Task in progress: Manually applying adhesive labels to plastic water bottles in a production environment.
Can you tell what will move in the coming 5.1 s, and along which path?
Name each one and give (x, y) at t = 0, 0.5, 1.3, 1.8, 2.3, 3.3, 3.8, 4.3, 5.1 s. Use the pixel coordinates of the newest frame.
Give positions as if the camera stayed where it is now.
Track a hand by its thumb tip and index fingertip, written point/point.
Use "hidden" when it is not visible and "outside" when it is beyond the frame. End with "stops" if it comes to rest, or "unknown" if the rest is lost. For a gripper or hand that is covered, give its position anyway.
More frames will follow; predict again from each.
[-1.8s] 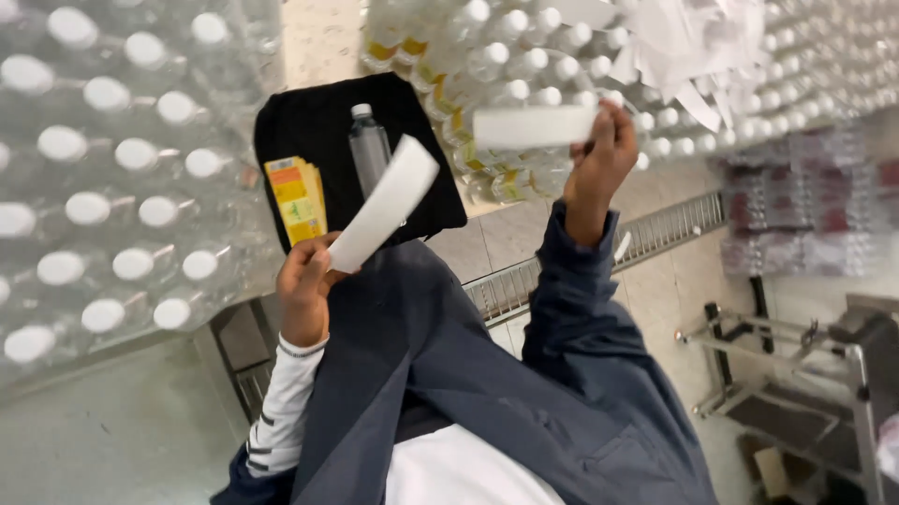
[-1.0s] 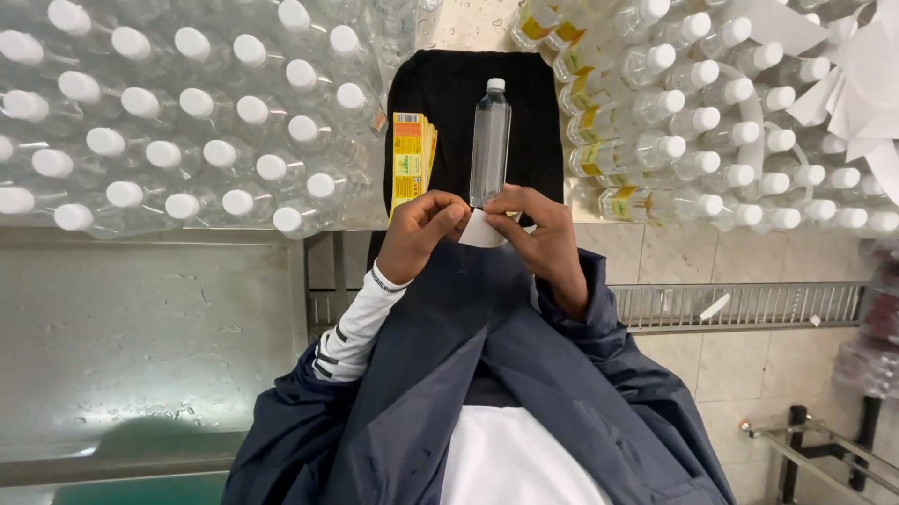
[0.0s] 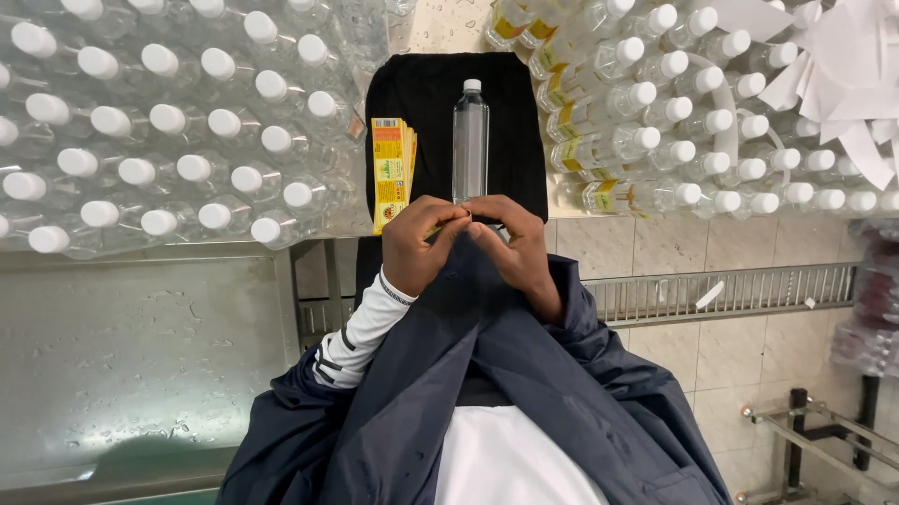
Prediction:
yellow adhesive label: (465, 213) (476, 210) (432, 178) (475, 204) (481, 210) (478, 181) stops
left hand: (469, 213)/(465, 214) (477, 212)/(473, 216) (400, 203)/(399, 197) (444, 235)/(451, 224) (413, 200)/(405, 159) (455, 183)/(451, 166) (454, 189)/(446, 187) stops
right hand: (470, 224)/(465, 206) (482, 215)/(474, 207) outside (515, 166)/(495, 168) (512, 188)/(520, 171) (523, 195)/(524, 194) (510, 183)/(508, 181) stops

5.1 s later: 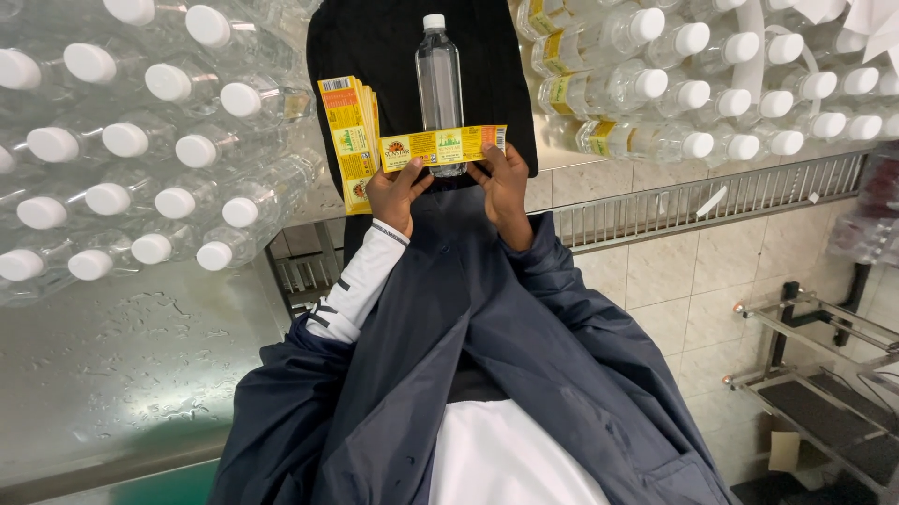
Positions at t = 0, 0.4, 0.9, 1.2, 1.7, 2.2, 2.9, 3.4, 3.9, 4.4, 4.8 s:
clear plastic bottle with white cap: (441, 95) (441, 95) (441, 95) (439, 92) (457, 107) (507, 197) (397, 123) (438, 160) (550, 222) (613, 164) (608, 139)
yellow adhesive label: (444, 146) (440, 146) (438, 143) (434, 140) (401, 129) (450, 186) (468, 127) (479, 178) (516, 159) (546, 144) (565, 134)
left hand: (422, 157)/(415, 155) (422, 157)/(413, 154) (423, 157)/(416, 154) (418, 159)/(410, 152) (473, 217)/(427, 164) (452, 224)/(451, 139) (401, 87)/(346, 60) (479, 179)/(428, 113) (576, 267)/(600, 204) (619, 184)/(660, 150) (458, 178)/(455, 152)
right hand: (484, 142)/(483, 143) (475, 139)/(464, 155) (454, 140)/(441, 153) (412, 85)/(456, 57) (443, 105)/(472, 80) (457, 240)/(516, 166) (434, 194)/(452, 163) (440, 175)/(480, 126) (502, 236)/(520, 190) (567, 161)/(594, 166) (558, 147)/(578, 149)

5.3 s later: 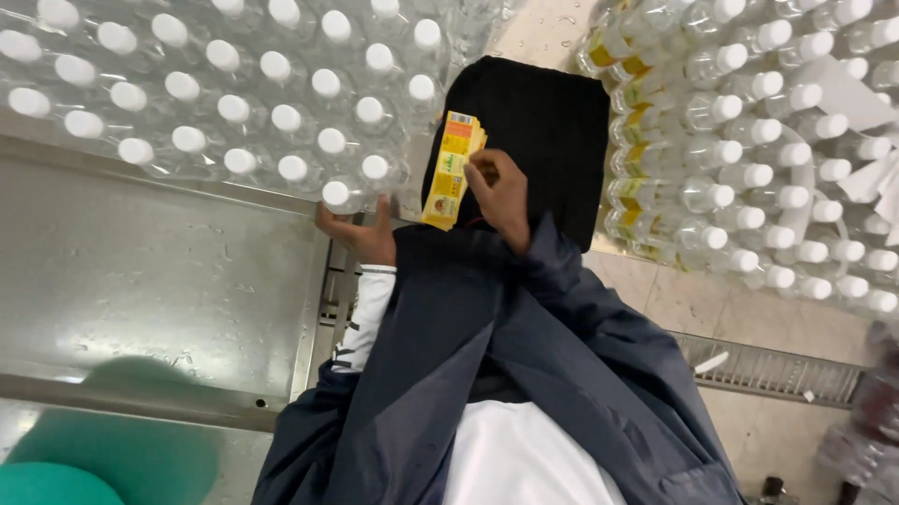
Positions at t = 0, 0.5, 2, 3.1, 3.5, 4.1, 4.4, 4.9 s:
clear plastic bottle with white cap: (348, 201) (479, 223) (548, 157) (556, 171) (560, 174) (551, 162) stops
yellow adhesive label: hidden hidden hidden hidden hidden (484, 159) (459, 144) (471, 156)
left hand: (380, 197)/(323, 199) (485, 249)/(468, 216) (459, 193)/(436, 158) (443, 192)/(428, 183) (439, 189)/(433, 181) (455, 187)/(455, 183) (486, 184)/(478, 170) (440, 184)/(433, 183)
right hand: (466, 166)/(472, 156) (462, 265)/(466, 205) (520, 168)/(574, 143) (552, 212)/(579, 182) (543, 229)/(562, 197) (485, 177)/(484, 178) (483, 179)/(484, 170) (475, 164)/(476, 164)

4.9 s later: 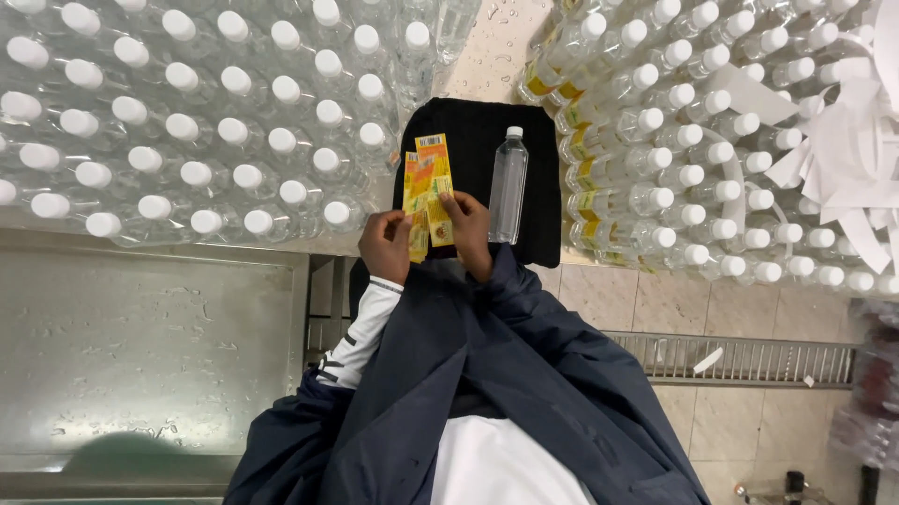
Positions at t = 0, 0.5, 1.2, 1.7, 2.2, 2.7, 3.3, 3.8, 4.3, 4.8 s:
yellow adhesive label: (419, 203) (436, 194) (457, 175) (443, 176) (429, 182) (417, 171) (481, 175) (440, 183) (441, 182) (457, 233)
white backing paper strip: hidden hidden (459, 175) (444, 176) (459, 213) (435, 190) (484, 175) (460, 206) (464, 210) (501, 202)
left hand: (409, 215)/(402, 214) (439, 204)/(442, 199) (467, 220)/(464, 216) (476, 223)/(470, 221) (467, 227)/(463, 227) (436, 234)/(432, 220) (482, 233)/(475, 227) (469, 226)/(463, 219) (472, 228)/(468, 222) (446, 249)/(442, 242)
right hand: (440, 192)/(441, 193) (449, 232)/(450, 204) (494, 217)/(503, 203) (475, 230)/(482, 210) (486, 228)/(476, 219) (466, 204)/(461, 200) (493, 220)/(488, 223) (477, 241)/(479, 216) (482, 235)/(473, 228) (533, 198)/(524, 191)

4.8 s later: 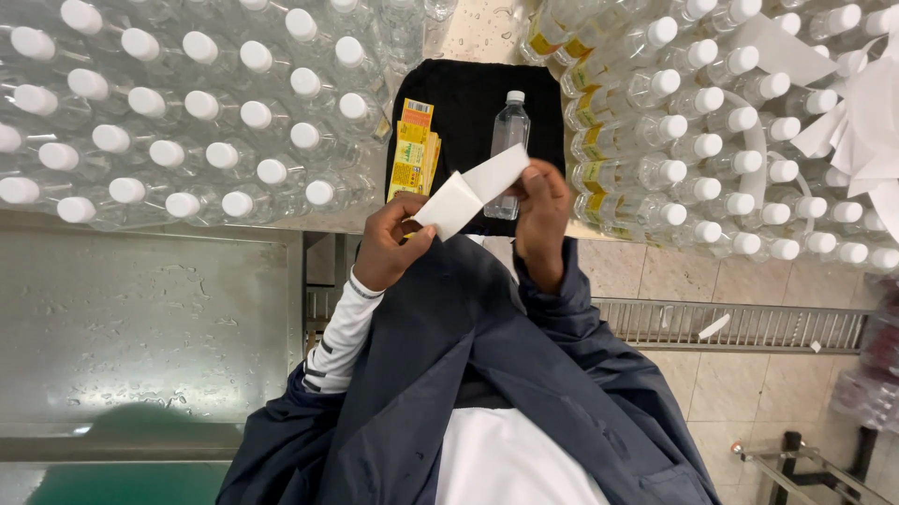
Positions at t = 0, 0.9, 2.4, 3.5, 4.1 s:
yellow adhesive label: (447, 209) (528, 220) (530, 221) (509, 190) (494, 195)
white backing paper strip: (494, 174) (769, 122) stops
left hand: (434, 226)/(430, 218) (484, 253)/(493, 237) (526, 218)/(528, 217) (457, 221)/(458, 209) (455, 180)/(426, 140)
right hand: (530, 169)/(521, 161) (806, 190)/(869, 199) (535, 215)/(526, 213) (593, 175)/(545, 149) (516, 226)/(525, 209)

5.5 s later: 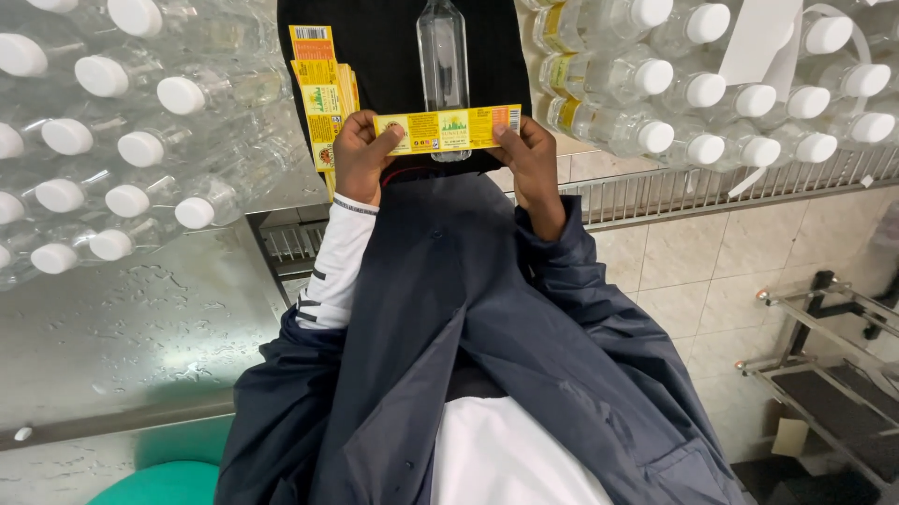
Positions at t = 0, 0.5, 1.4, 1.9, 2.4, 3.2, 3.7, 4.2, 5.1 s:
clear plastic bottle with white cap: (444, 77) (444, 77) (444, 77) (444, 77) (444, 77) (438, 74) (444, 102) (420, 173) (423, 183)
yellow adhesive label: (448, 130) (446, 129) (447, 129) (447, 129) (439, 133) (429, 130) (380, 115) (382, 228) (468, 224)
left hand: (406, 128)/(383, 120) (405, 130)/(385, 107) (405, 129)/(386, 108) (404, 127)/(386, 110) (405, 127)/(392, 108) (397, 125)/(388, 107) (450, 201)/(407, 150) (340, 131)/(411, 99) (468, 215)/(443, 151)
right hand: (495, 123)/(492, 125) (493, 122)/(491, 122) (495, 121)/(493, 120) (495, 121)/(493, 122) (471, 118)/(459, 132) (411, 54)/(472, 8) (446, 79)/(482, 61) (400, 200)/(433, 124) (416, 214)/(456, 155)

